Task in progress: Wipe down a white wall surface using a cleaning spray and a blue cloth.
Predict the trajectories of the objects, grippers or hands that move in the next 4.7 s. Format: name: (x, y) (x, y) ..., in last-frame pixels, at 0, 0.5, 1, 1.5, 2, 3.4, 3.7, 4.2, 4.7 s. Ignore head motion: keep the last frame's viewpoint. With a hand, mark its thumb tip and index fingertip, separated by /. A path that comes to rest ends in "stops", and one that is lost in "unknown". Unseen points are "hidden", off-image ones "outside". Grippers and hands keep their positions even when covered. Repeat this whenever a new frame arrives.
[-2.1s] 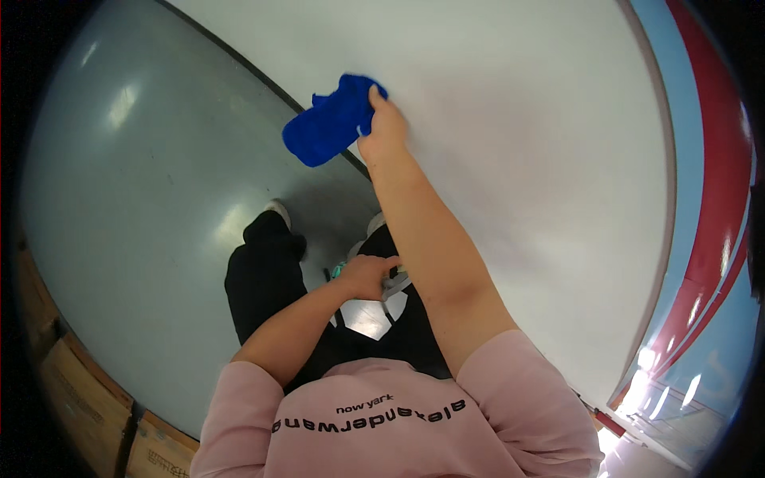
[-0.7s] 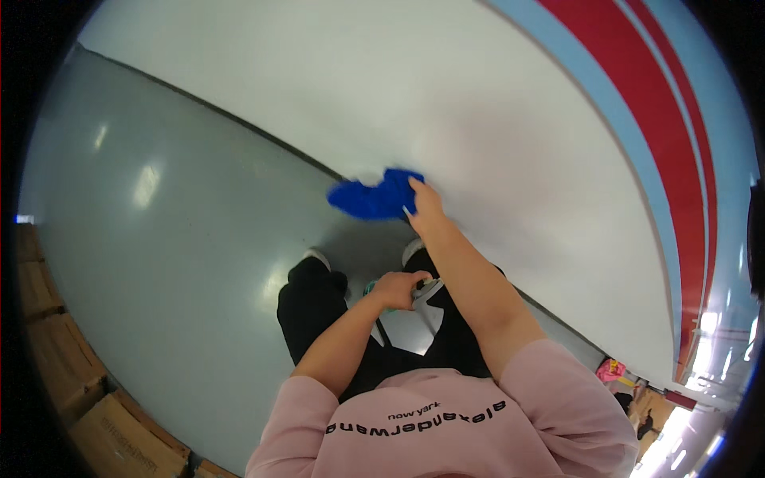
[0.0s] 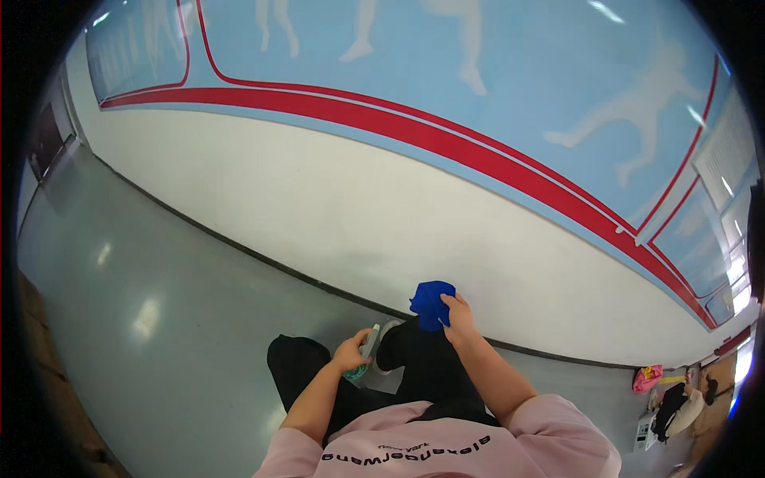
blue cloth: (432, 304) (624, 175) (582, 97) (462, 49) (347, 59) (468, 166) (530, 240) (478, 320) (502, 350)
green spray bottle: (359, 362) (355, 362) (357, 363) (359, 365) (369, 363) (360, 363) (356, 364) (505, 349) (549, 336)
left hand: (367, 361)/(367, 331) (362, 361)/(361, 331) (361, 364)/(364, 335) (367, 368)/(372, 339) (373, 371)/(388, 343) (368, 371)/(371, 342) (365, 368)/(365, 334) (508, 356)/(503, 309) (576, 455)/(617, 431)
right hand: (439, 295)/(436, 289) (620, 184)/(634, 164) (512, 44)/(531, 24) (360, 33)/(369, 7) (268, 78)/(273, 65) (439, 180)/(412, 164) (526, 250)/(520, 239) (464, 390)/(479, 332) (544, 365)/(539, 318)

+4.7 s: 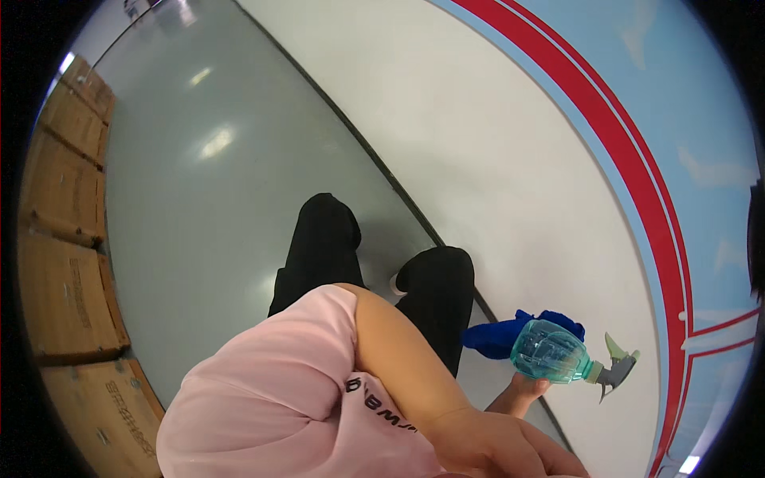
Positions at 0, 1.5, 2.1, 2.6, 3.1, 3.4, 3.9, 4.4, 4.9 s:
blue cloth: (512, 333) (576, 332) (485, 281) (560, 177) (547, 161) (545, 174) (554, 229) (571, 243) (582, 237)
green spray bottle: (559, 355) (559, 364) (439, 290) (412, 272) (409, 275) (409, 278) (405, 274) stops
left hand: outside (551, 437)/(587, 391) (453, 274)/(456, 242) (428, 250)/(431, 238) (426, 257)/(428, 244) (427, 259)/(429, 245) (421, 258)/(424, 244) (419, 261)/(425, 246) (414, 260)/(420, 246)
right hand: (535, 378)/(562, 331) (518, 380)/(551, 328) (475, 295)/(493, 261) (552, 155)/(553, 134) (547, 144)/(546, 121) (550, 149)/(548, 127) (561, 214)/(561, 195) (582, 221)/(584, 204) (596, 224)/(602, 206)

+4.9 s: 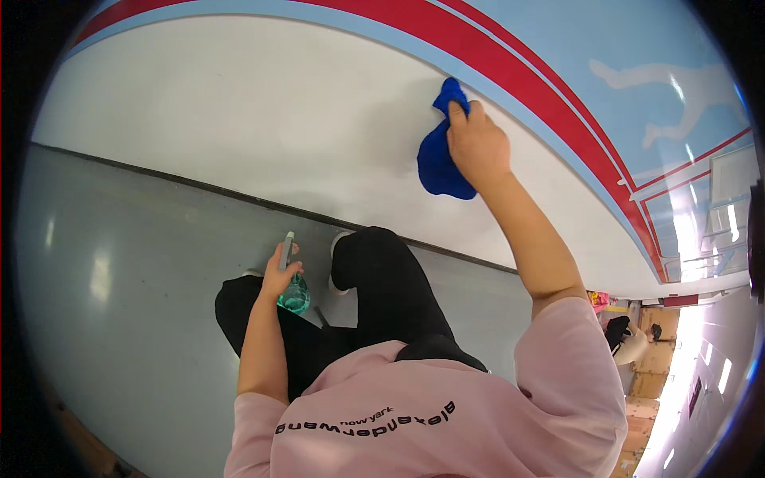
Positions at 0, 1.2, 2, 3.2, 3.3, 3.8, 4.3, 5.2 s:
blue cloth: (442, 149) (392, 183) (405, 189) (367, 168) (361, 164) (418, 181) (412, 188) (415, 188)
right hand: (452, 128)/(449, 106) (390, 158)/(380, 142) (405, 162)/(393, 144) (367, 164)/(355, 147) (364, 163)/(352, 145) (419, 173)/(409, 156) (413, 164)/(400, 146) (447, 146)/(444, 153)

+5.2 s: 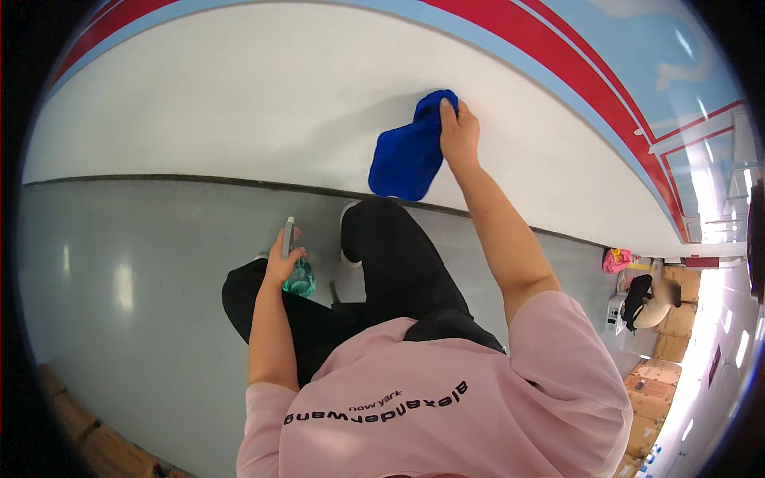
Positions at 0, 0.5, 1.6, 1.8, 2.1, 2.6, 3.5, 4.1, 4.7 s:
blue cloth: (411, 149) (360, 172) (337, 178) (337, 168) (336, 170) (331, 163) (322, 172) (297, 167) (296, 159)
right hand: (441, 100)/(439, 108) (365, 145)/(363, 147) (353, 155)/(349, 155) (345, 152)/(340, 151) (347, 152)/(344, 153) (343, 147)/(338, 147) (329, 152)/(324, 154) (303, 147)/(301, 149) (302, 143)/(303, 143)

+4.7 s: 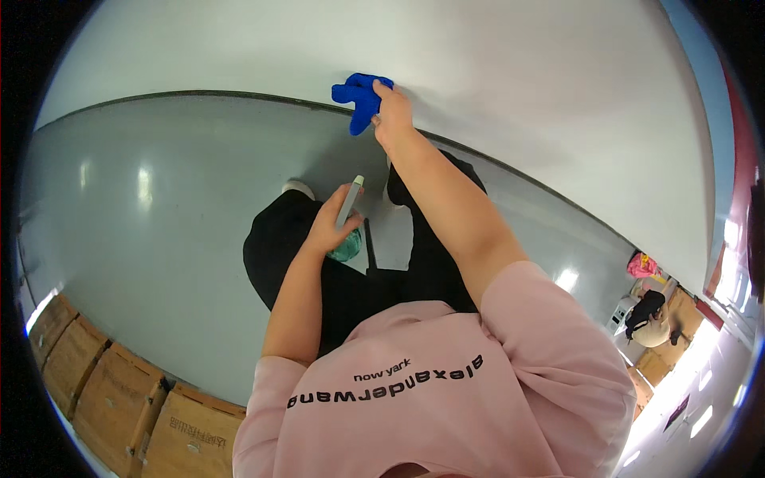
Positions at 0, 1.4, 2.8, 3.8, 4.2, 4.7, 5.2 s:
blue cloth: (361, 99) (337, 92) (434, 118) (492, 173) (515, 187) (402, 291) (425, 324)
green spray bottle: (345, 235) (345, 235) (339, 229) (393, 309) (400, 329) (428, 368) (418, 359)
left hand: (356, 220)/(356, 192) (356, 217)/(355, 187) (347, 210)/(345, 184) (394, 298)/(391, 272) (407, 318)/(408, 291) (436, 359)/(434, 339) (396, 346)/(376, 305)
right hand: (371, 80)/(371, 79) (347, 69)/(344, 67) (446, 101)/(440, 98) (514, 171)/(513, 172) (539, 181)/(525, 165) (438, 288)/(408, 276) (407, 358)/(403, 300)

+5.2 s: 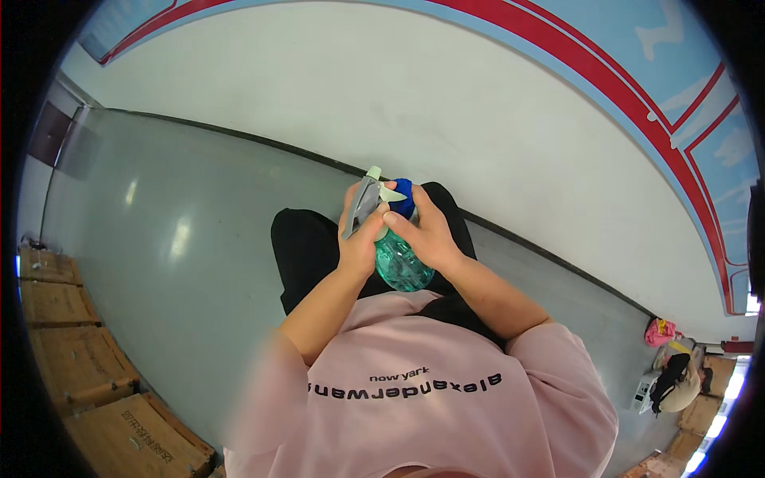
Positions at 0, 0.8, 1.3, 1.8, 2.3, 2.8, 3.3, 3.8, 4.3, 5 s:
blue cloth: (402, 197) (392, 215) (375, 195) (359, 166) (373, 136) (359, 141) (363, 137) (364, 121) (357, 107) (373, 116)
green spray bottle: (397, 251) (411, 237) (402, 209) (387, 203) (395, 216) (396, 221) (397, 223) (400, 226) stops
left hand: (380, 208)/(372, 182) (418, 227)/(405, 189) (368, 186)/(363, 186) (342, 133)/(345, 136) (360, 122)/(360, 124) (362, 125)/(361, 128) (354, 127)/(353, 129) (355, 111)/(354, 112) (370, 91)/(366, 91) (390, 105)/(383, 101)
right hand: (386, 215)/(390, 189) (393, 227)/(415, 179) (393, 204)/(402, 159) (380, 196)/(383, 163) (388, 214)/(390, 185) (388, 220)/(388, 191) (390, 221)/(389, 194) stops

